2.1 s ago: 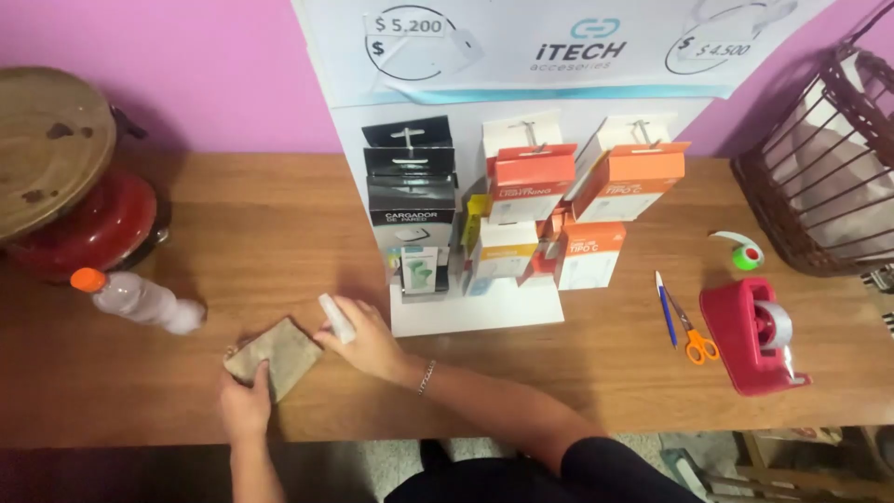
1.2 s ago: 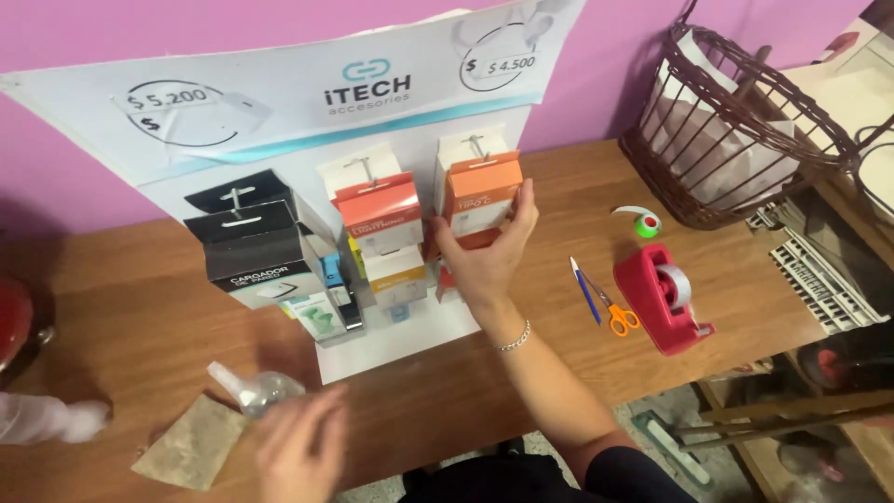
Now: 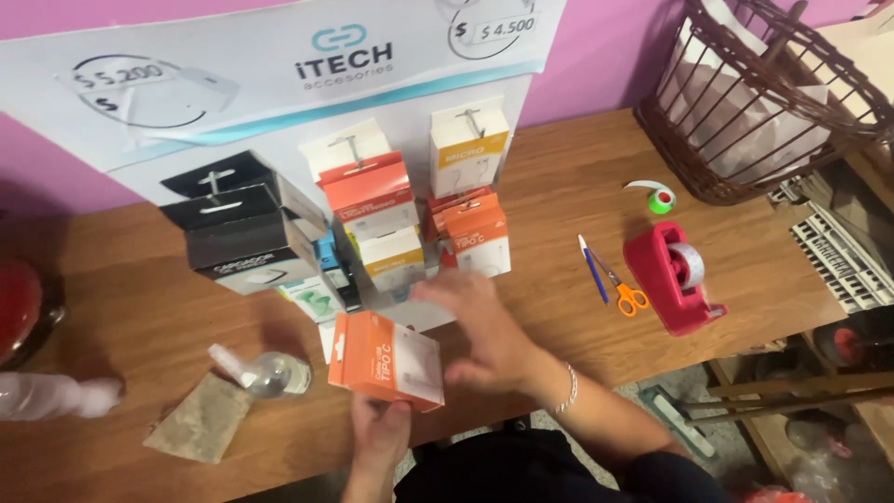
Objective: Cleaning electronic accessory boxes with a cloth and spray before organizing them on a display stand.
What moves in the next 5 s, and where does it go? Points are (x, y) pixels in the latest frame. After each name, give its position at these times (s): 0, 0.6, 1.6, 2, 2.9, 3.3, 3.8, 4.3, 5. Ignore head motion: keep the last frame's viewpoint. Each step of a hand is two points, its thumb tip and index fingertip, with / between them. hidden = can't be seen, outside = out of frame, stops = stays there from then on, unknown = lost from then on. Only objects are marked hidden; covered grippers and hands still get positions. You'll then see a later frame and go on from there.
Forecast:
beige cleaning cloth: (201, 418) (201, 418) (201, 418) (201, 418) (195, 421) (188, 443) (207, 429) (226, 431) outside
clear spray bottle: (272, 374) (272, 374) (272, 374) (272, 374) (272, 374) (273, 383) (332, 435) (345, 419) (315, 403)
orange Tipo C cable box: (388, 362) (345, 396) (403, 377) (412, 365) (487, 351) stops
yellow and white Micro cable box: (468, 149) (477, 161) (546, 247) (535, 282) stops
left hand: (401, 404)/(388, 356) (336, 446)/(350, 375) (421, 391)/(419, 360) (435, 371)/(393, 340) (208, 428)/(172, 457) (194, 441)/(184, 437) (215, 436)/(202, 422) (222, 440)/(216, 420) outside
right hand: (453, 378)/(417, 293) (449, 184)/(555, 144) (531, 261)/(580, 229) (506, 313)/(518, 288) (395, 392)/(388, 340) (253, 407)/(235, 342) (315, 464)/(283, 430) (302, 444)/(319, 423) (302, 450)/(288, 382)

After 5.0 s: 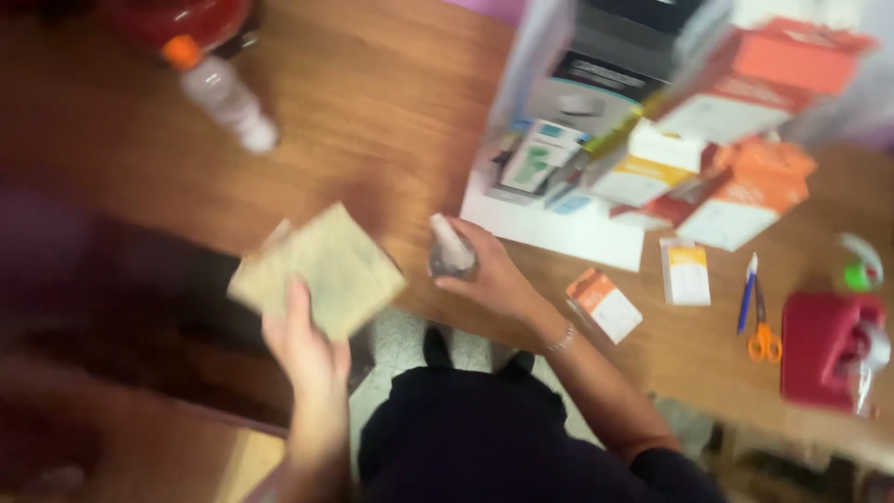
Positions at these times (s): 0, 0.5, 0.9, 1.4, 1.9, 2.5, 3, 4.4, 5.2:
beige cleaning cloth: (320, 272) (654, 325) (727, 323) (731, 330) (820, 353) outside outside (836, 323) outside
orange Tipo C cable box: (603, 305) (603, 305) (603, 305) (627, 319) (697, 324) (744, 324) (693, 311) (693, 321) (657, 382)
left hand: (290, 266)/(275, 257) (587, 316)/(580, 288) (604, 313)/(555, 279) (650, 356)/(617, 284) (711, 352)/(700, 294) (768, 372)/(754, 289) (726, 361)/(733, 278) (717, 372)/(720, 291) (717, 386)/(696, 384)
right hand: (434, 285)/(448, 220) (627, 346)/(649, 332) (663, 319)/(693, 310) (654, 322)/(668, 305) (705, 337)/(724, 327) (767, 312)/(782, 308) (767, 350)/(760, 337) (721, 334)/(729, 306) (760, 381)/(747, 351)

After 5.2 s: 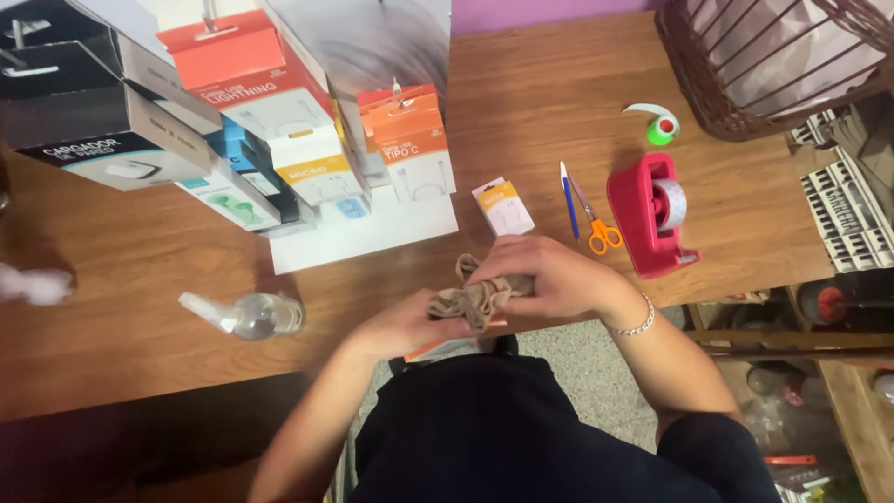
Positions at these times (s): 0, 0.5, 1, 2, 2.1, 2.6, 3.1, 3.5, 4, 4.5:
beige cleaning cloth: (478, 295) (492, 252) (480, 222) (532, 238) (550, 237) (526, 262) (602, 276) (625, 301) (635, 306) (622, 282)
orange Tipo C cable box: (444, 342) (467, 290) (486, 290) (410, 244) (416, 248) (503, 281) (472, 241) (529, 160) stops
left hand: (477, 325)/(479, 326) (448, 272)/(452, 268) (524, 346)/(447, 223) (340, 219)/(408, 185) (355, 231)/(428, 198) (522, 327)/(483, 245) (498, 261)/(453, 216) (566, 146)/(510, 129) (540, 162)/(484, 133) (521, 222)/(473, 181)
right hand: (489, 307)/(468, 286) (515, 251)/(501, 239) (495, 233)/(471, 236) (543, 235)/(535, 224) (574, 233)/(562, 233) (541, 258)/(518, 256) (634, 267)/(627, 253) (655, 294)/(654, 278) (661, 301)/(659, 282) (637, 279)/(638, 253)

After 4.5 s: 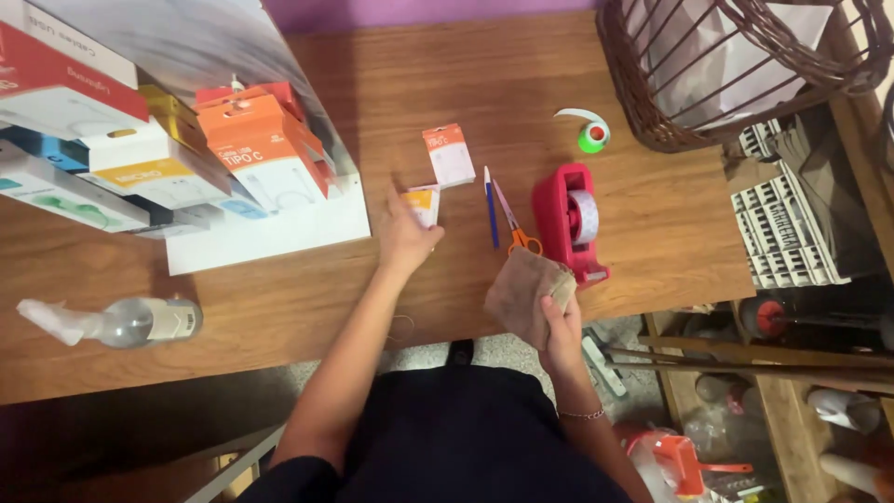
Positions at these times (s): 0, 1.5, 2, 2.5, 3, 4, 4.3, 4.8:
beige cleaning cloth: (529, 295) (446, 295) (437, 250) (446, 281) (471, 264) (453, 272) (476, 269) (459, 275)
yellow and white Micro cable box: (420, 208) (363, 232) (376, 252) (346, 264) (386, 277) (354, 230) (381, 245) (423, 183)
left hand: (436, 228)/(387, 183) (401, 280)/(287, 196) (361, 265)/(366, 229) (368, 291)/(328, 216) (343, 261)/(368, 244) (346, 236)/(372, 220) (392, 250)/(399, 241) (414, 268)/(411, 248)
right hand: (543, 293)/(549, 266) (436, 307)/(435, 291) (391, 264)/(403, 247) (408, 271)/(409, 284) (400, 293)/(423, 235) (444, 299)/(415, 275) (422, 306)/(429, 263) (447, 218)/(438, 201)

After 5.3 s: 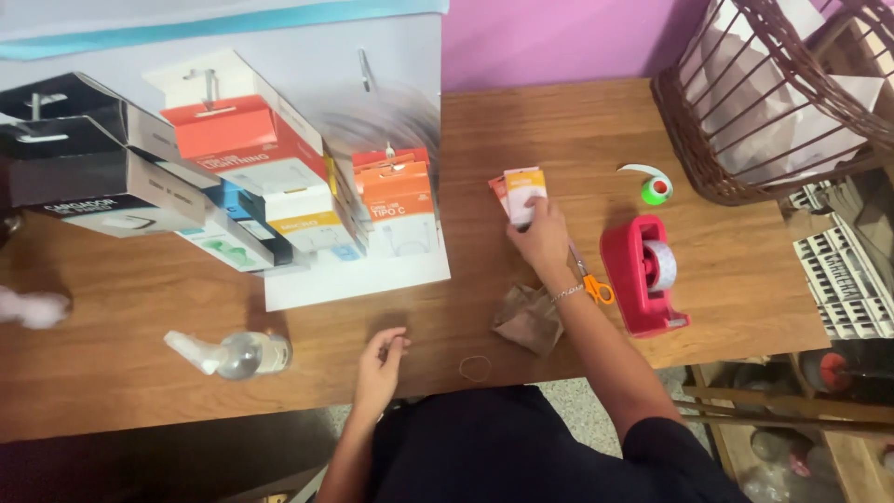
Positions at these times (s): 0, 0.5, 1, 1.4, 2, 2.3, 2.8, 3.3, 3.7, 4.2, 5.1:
orange Tipo C cable box: (500, 191) (512, 124) (522, 123) (511, 135) stops
yellow and white Micro cable box: (527, 196) (534, 122) (522, 122) (513, 135) stops
red Lightning cable box with red tab: (249, 151) (249, 151) (249, 151) (249, 151) (249, 151) (249, 151) (249, 163) (272, 170) (285, 163) (271, 171) (251, 176)
left hand: (399, 340)/(405, 329) (381, 329)/(389, 324) (382, 326)/(391, 321) (382, 338)/(389, 330) (277, 362)/(199, 388) (256, 380)/(190, 396) (247, 399)/(208, 396) (234, 393)/(198, 388) (247, 395)/(213, 390) (244, 398)/(213, 396) (239, 402)/(216, 395)
right hand: (512, 227)/(531, 206) (512, 148)/(532, 129) (511, 154)/(538, 114) (503, 199)/(510, 186) (517, 351)/(513, 302) (340, 277)/(340, 209) (255, 190)/(273, 127) (276, 199)/(272, 152) (295, 197)/(278, 122) (275, 206)/(268, 111) (229, 189)/(240, 122)

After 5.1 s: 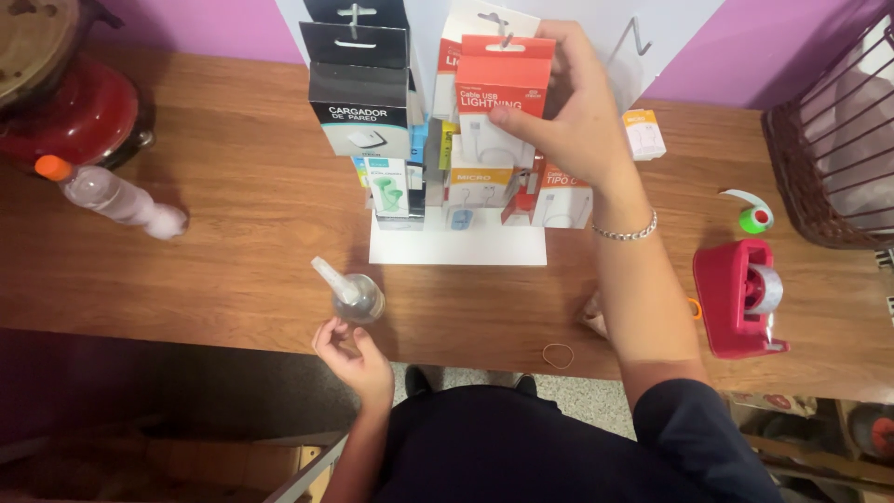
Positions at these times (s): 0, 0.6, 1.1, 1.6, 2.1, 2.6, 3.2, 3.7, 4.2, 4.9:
beige cleaning cloth: (594, 316) (594, 316) (594, 316) (594, 316) (594, 316) (594, 316) (594, 316) (594, 316) (594, 316) (636, 317)
red Lightning cable box with red tab: (500, 105) (483, 88) (490, 100) (496, 112) (490, 160) (473, 255) (498, 302) (516, 304) (524, 295) (524, 295)
red Lightning cable box with white tab: (468, 49) (473, 32) (465, 42) (470, 45) (484, 68) (527, 185) (504, 295) (511, 308) (516, 314) (516, 314)
left hand: (354, 332)/(337, 321) (378, 339)/(373, 331) (525, 147)/(442, 111) (517, 156)/(449, 136) (528, 208)/(445, 184) (509, 301)/(427, 265) (517, 342)/(470, 281) (512, 337)/(482, 296) (387, 340)/(373, 323) (530, 373)/(521, 356)
right hand: (488, 111)/(520, 50) (540, 26)/(533, 9) (538, 27)/(524, 38) (540, 22)/(524, 26) (538, 30)/(534, 33) (580, 131)/(578, 141) (522, 292)/(519, 283) (520, 300)/(529, 274) (547, 286)/(546, 270) (636, 313)/(663, 293)

